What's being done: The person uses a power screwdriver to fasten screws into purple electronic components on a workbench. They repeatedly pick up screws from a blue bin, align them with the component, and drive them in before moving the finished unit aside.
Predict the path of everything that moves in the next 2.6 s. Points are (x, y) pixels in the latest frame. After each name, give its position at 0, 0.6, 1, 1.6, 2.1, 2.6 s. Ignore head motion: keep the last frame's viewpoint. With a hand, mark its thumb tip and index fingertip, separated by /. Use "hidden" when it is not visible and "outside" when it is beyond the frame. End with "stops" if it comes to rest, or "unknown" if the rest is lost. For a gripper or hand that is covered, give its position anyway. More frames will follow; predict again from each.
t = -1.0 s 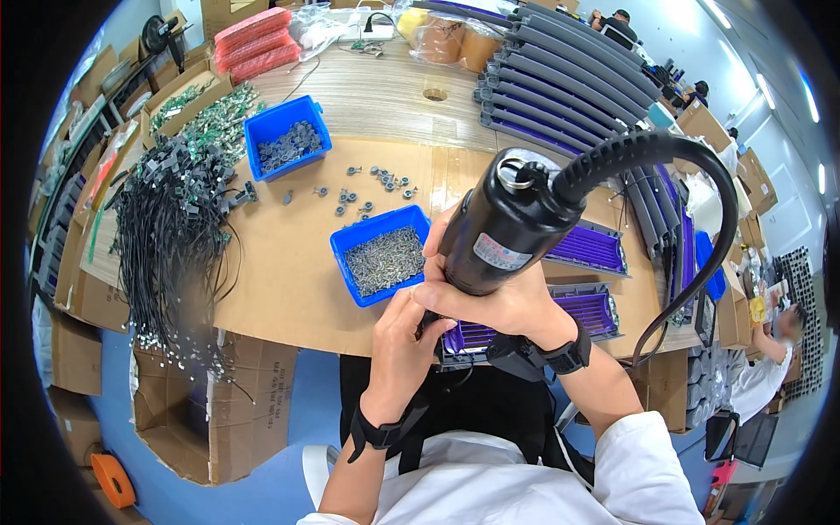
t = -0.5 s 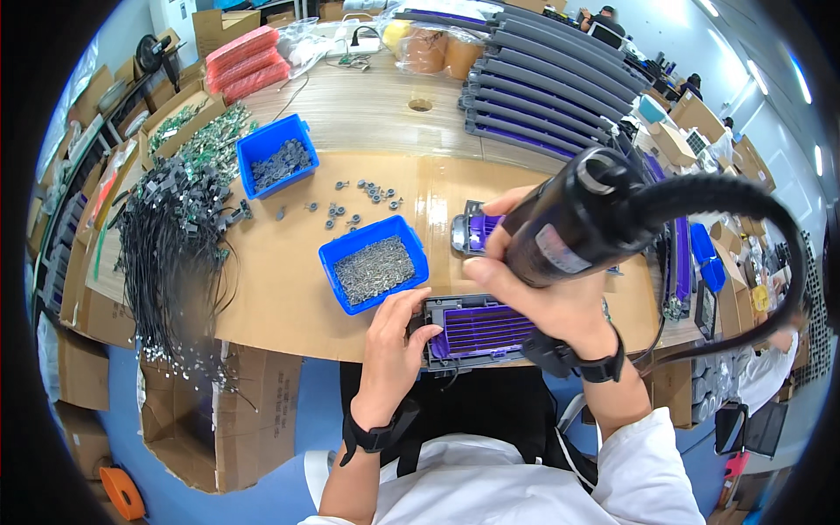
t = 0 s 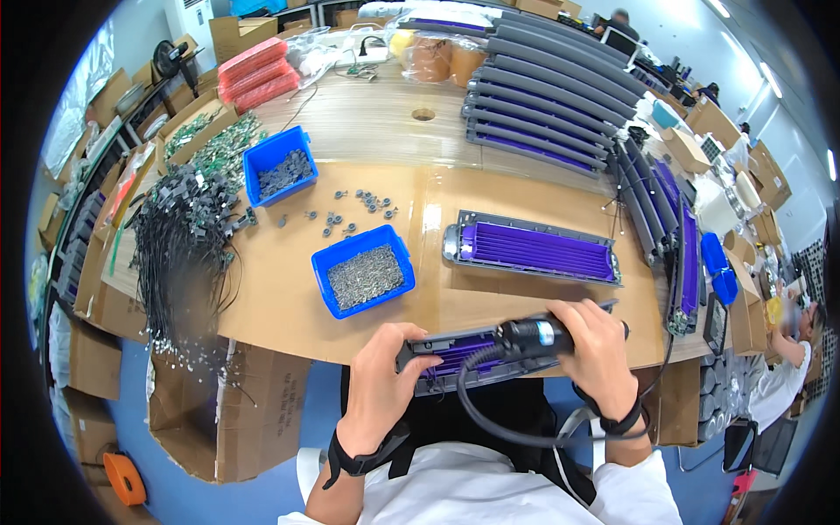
black power screwdriver: (545, 337) (557, 403) (559, 401) (715, 214) (712, 215) (589, 295)
purple and gray electronic component: (499, 354) (546, 347) (582, 344) (689, 226) (688, 229) (688, 217)
purple and gray electronic component: (532, 249) (532, 249) (532, 249) (532, 249) (540, 254) (510, 313)
left hand: (428, 357)/(416, 335) (412, 382)/(429, 368) (424, 386)/(411, 367) (447, 319)/(446, 270) (476, 302)/(485, 265) (459, 355)/(465, 336)
right hand: (564, 341)/(554, 306) (561, 375)/(571, 351) (570, 374)/(579, 347) (700, 237)/(709, 233) (695, 229)/(704, 233) (585, 321)/(598, 287)

